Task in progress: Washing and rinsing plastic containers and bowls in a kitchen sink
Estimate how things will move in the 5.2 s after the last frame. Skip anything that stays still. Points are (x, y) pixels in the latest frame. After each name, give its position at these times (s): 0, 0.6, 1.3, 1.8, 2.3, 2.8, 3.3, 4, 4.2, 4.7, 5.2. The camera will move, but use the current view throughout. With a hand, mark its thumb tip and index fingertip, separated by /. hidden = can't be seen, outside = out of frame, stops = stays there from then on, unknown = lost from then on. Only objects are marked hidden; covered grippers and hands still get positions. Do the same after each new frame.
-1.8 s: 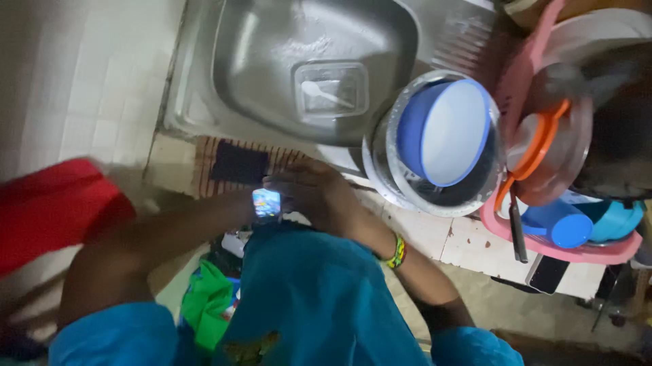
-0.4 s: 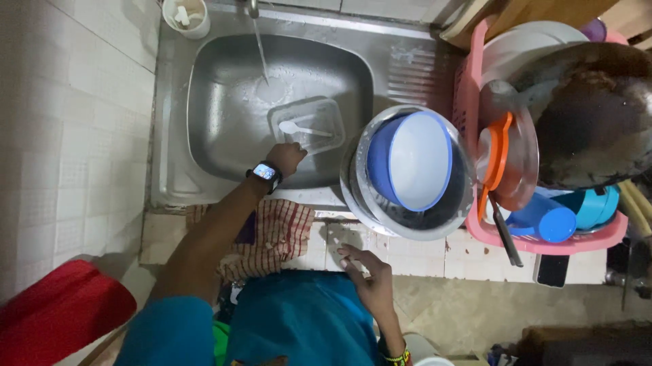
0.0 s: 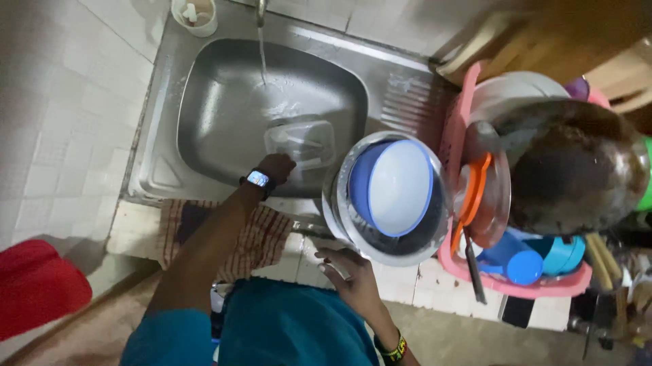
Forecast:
white plastic spoon: (302, 141) (295, 139) (272, 76) (262, 37) (262, 32) (274, 33) (289, 35) (276, 55) (271, 66) (291, 64) (285, 69)
clear rectangular plastic container: (300, 145) (285, 123) stops
left hand: (286, 173)/(286, 171) (289, 150)/(287, 133) (266, 96)/(265, 100) (264, 46)/(262, 39) (272, 48)/(278, 57) (279, 40)/(283, 40) (283, 54)/(282, 38) (272, 68)/(273, 61) (269, 69)/(271, 62) (280, 61)/(276, 52) (274, 65)/(272, 48)
right hand: (321, 266)/(316, 253) (300, 256)/(297, 243) (298, 257)/(298, 242) (311, 253)/(311, 238) (311, 249)/(310, 236) (308, 247)/(308, 234) (307, 245)/(307, 229) (295, 245)/(294, 227) (292, 243)/(291, 226) (299, 248)/(301, 231) (300, 246)/(302, 228)

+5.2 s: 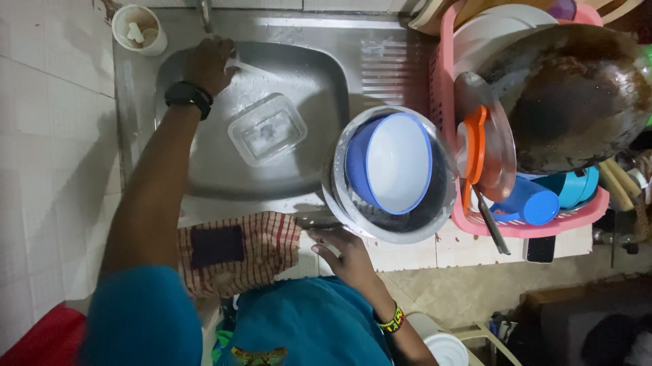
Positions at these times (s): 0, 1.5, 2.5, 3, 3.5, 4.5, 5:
white plastic spoon: (251, 69) (244, 66) (211, 40) (208, 29) (215, 30) (230, 55) (219, 54)
left hand: (238, 69)/(231, 51) (235, 68)/(229, 48) (210, 55)/(203, 54) (207, 45)/(209, 36) (208, 52)/(214, 43) (234, 28)/(236, 24) (224, 37)/(217, 42)
right hand: (313, 250)/(310, 232) (315, 252)/(312, 234) (243, 116)/(238, 119) (215, 69)/(217, 67) (211, 67)/(211, 65) (223, 91)/(226, 90) (223, 90)/(230, 81)

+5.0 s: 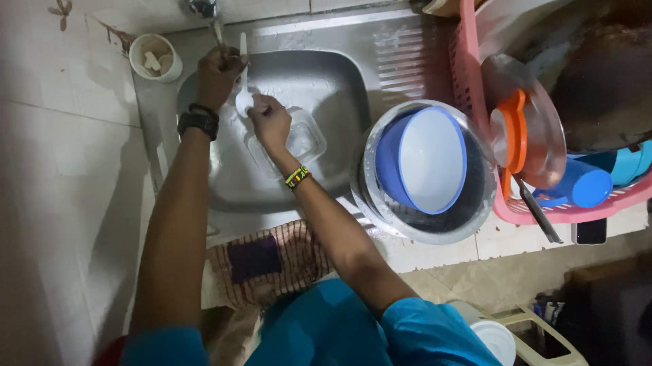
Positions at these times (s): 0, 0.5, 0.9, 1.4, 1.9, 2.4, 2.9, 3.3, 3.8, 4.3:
white plastic spoon: (243, 75) (240, 79) (252, 89) (247, 82) (255, 89) (247, 97) (204, 77) (218, 93) (253, 79) (260, 129)
left hand: (246, 58)/(241, 64) (245, 76)/(239, 77) (254, 60)/(242, 59) (246, 50)/(242, 46) (247, 57)/(244, 49) (230, 58)/(227, 56) (182, 73)/(171, 76) (206, 100)/(200, 101) (242, 72)/(237, 61) (242, 89)/(238, 90)
right hand: (250, 110)/(255, 99) (250, 115)/(259, 96) (263, 120)/(273, 102) (260, 109)/(263, 108) (261, 113)/(270, 117) (254, 113)/(265, 115) (227, 74)/(237, 71) (231, 80)/(240, 81) (275, 99)/(279, 93) (288, 147)/(284, 134)

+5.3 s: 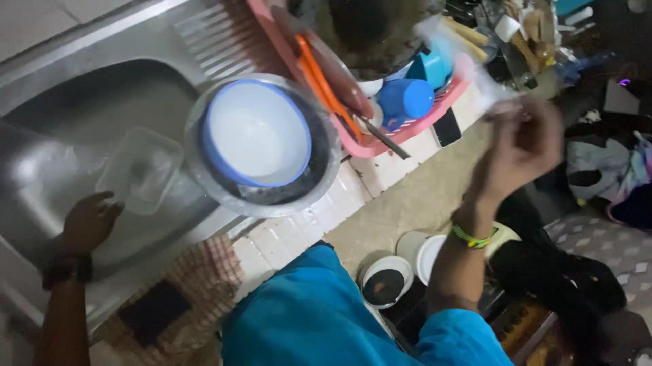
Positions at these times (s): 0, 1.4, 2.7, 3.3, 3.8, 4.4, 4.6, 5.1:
clear rectangular plastic container: (141, 171) (140, 164) (78, 152) (64, 164) (59, 167) (61, 137) (76, 134) (90, 137)
left hand: (123, 203)/(115, 196) (129, 193)/(115, 198) (51, 199)/(45, 195) (26, 204)/(8, 207) outside (51, 176)/(22, 169) (88, 174)/(50, 159) (59, 155)/(62, 152)
right hand: (503, 106)/(505, 107) (449, 94)/(451, 84) (139, 220)/(143, 192) (142, 190)/(150, 172) (118, 168)/(127, 153) (88, 158)/(100, 138) (97, 162)/(102, 143) (109, 176)/(114, 161)

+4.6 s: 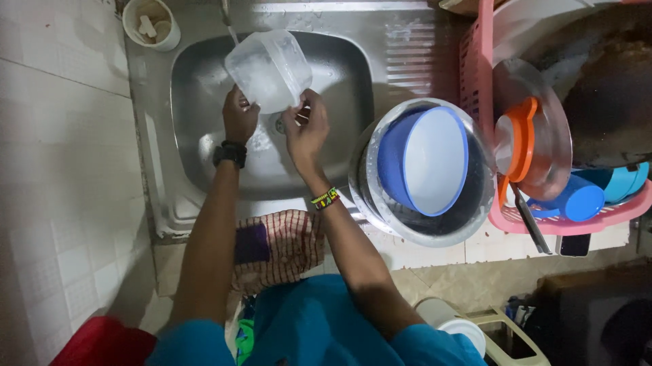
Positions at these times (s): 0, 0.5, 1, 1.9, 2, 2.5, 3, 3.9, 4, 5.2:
clear rectangular plastic container: (268, 70) (275, 77) (272, 71) (268, 82) (269, 79) (267, 74) (272, 69) (273, 62) (271, 63) (255, 47)
left hand: (253, 104)/(237, 78) (247, 79)/(249, 78) (238, 60)/(236, 74) (232, 49)/(246, 46) (232, 57)/(255, 44) (262, 52)/(261, 45) (239, 41)/(233, 65) (249, 74)/(242, 56) (249, 82)/(237, 53) (232, 56)/(233, 25)
right hand: (291, 105)/(303, 92) (289, 120)/(299, 110) (287, 122)/(300, 128) (285, 111)/(314, 85) (276, 104)/(309, 74) (296, 103)/(308, 67) (289, 96)/(300, 76) (269, 90)/(279, 71) (267, 89)/(276, 82) (271, 56)/(266, 49)

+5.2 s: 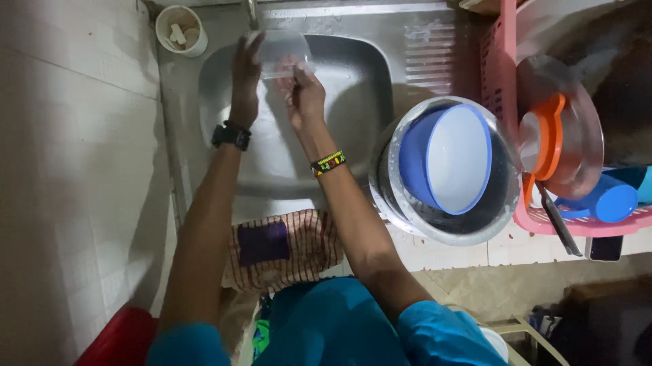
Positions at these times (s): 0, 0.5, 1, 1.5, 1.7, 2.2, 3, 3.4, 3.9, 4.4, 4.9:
clear rectangular plastic container: (281, 55) (298, 62) (289, 73) (280, 69) (282, 58) (282, 66) (270, 79) (276, 86) (268, 68) (265, 73) (263, 74)
left hand: (261, 64)/(262, 35) (283, 54)/(278, 29) (254, 54)/(255, 51) (263, 53)/(265, 48) (264, 58)/(271, 53) (277, 87)/(279, 81) (250, 84)/(254, 74) (263, 53)/(274, 59) (243, 51)/(250, 55) (238, 63)/(248, 72) (238, 73)/(240, 66)
right hand: (296, 63)/(291, 57) (322, 92)/(317, 84) (314, 108)/(316, 107) (306, 106)/(304, 116) (303, 96)/(294, 107) (305, 65)/(301, 88) (278, 90)/(311, 71) (274, 110)/(314, 72) (286, 114)/(302, 103) (283, 103)/(290, 104) (285, 97)/(284, 100)

